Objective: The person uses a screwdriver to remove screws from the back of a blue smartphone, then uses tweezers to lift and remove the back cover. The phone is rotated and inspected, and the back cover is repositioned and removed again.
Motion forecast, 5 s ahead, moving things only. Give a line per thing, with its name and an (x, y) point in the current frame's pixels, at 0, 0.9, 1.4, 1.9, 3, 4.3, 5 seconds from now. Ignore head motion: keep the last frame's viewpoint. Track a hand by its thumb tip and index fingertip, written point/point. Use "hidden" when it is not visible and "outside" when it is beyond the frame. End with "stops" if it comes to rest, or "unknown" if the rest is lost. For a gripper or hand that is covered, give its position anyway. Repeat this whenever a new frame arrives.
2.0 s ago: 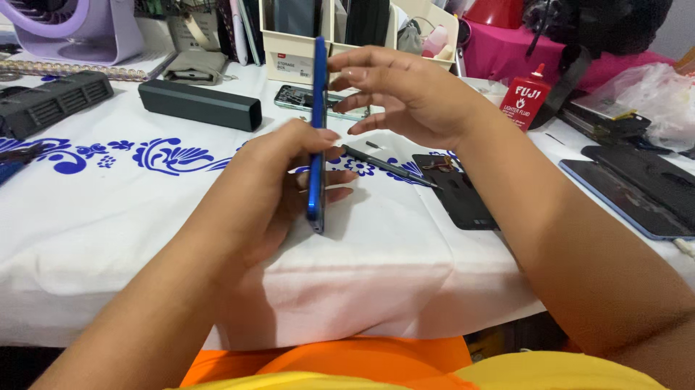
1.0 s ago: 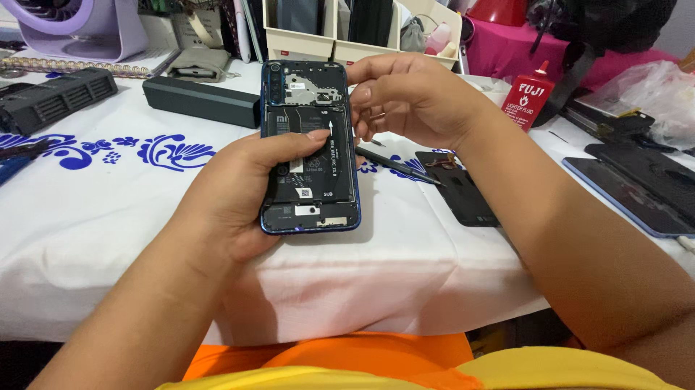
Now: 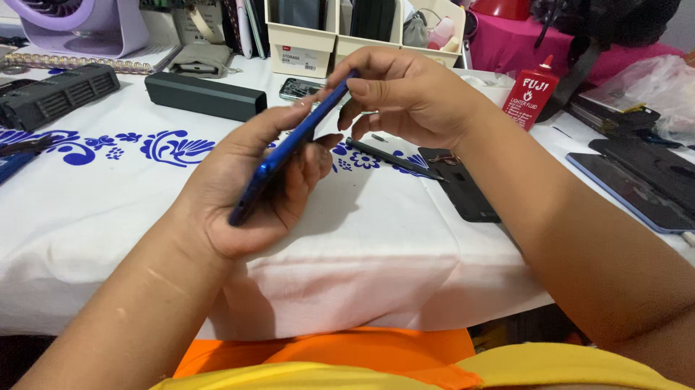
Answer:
blue smartphone with exposed back: (293, 144) (291, 100) (257, 84) (302, 122) (304, 131) (309, 129) (306, 124)
silver metal tweezers: hidden hidden hidden (525, 183) (525, 183) (524, 178) (413, 150)
left hand: (298, 102)/(325, 138) (223, 87)/(298, 81) (272, 50)/(293, 61) (305, 98)/(323, 98) (318, 110)/(328, 116) (323, 110)/(332, 109) (290, 94)/(319, 110)
right hand: (356, 82)/(334, 82) (381, 55)/(389, 66) (352, 114)/(333, 107) (374, 159)/(344, 163) (365, 178)/(343, 176) (533, 176)/(539, 175) (433, 150)/(416, 149)

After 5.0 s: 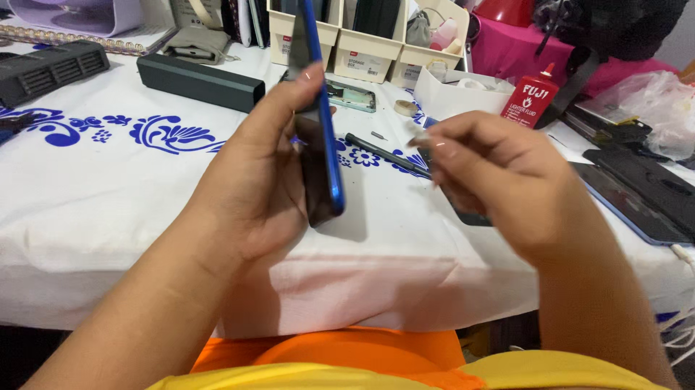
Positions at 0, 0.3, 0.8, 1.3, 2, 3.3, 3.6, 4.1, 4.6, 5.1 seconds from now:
blue smartphone with exposed back: (317, 114) (291, 126) (285, 146) (288, 149) (295, 147) (330, 187) (330, 187) (328, 191) (328, 187) (322, 183)
silver metal tweezers: (426, 146) (361, 145) (360, 136) (375, 127) (420, 98) (493, 74) (486, 77) (470, 84) (469, 96) (453, 128)
left hand: (304, 80)/(330, 101) (257, 53)/(337, 133) (273, 81)/(350, 136) (278, 72)/(368, 157) (277, 69)/(402, 161) (320, 102)/(412, 149) (320, 102)/(412, 148) (321, 105)/(415, 155) (316, 106)/(405, 147) (311, 106)/(393, 139)
right hand: (444, 148)/(426, 146) (388, 147)/(373, 162) (386, 143)/(376, 156) (400, 134)/(387, 143) (427, 108)/(422, 110) (519, 69)/(524, 81) (509, 64)/(517, 76) (501, 53)/(494, 69) (456, 89)/(464, 79) (408, 130)/(419, 112)

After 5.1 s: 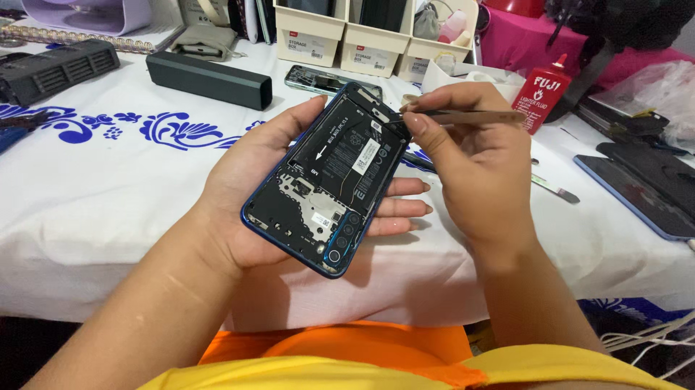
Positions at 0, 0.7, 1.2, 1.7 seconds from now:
silver metal tweezers: (462, 117) (439, 158) (419, 176) (415, 175)
left hand: (317, 99)/(400, 131) (317, 100)/(384, 118) (316, 103)/(360, 118) (319, 105)/(361, 122)
right hand: (415, 121)/(427, 103) (408, 178)/(418, 151) (400, 207)/(403, 175) (394, 207)/(397, 181)

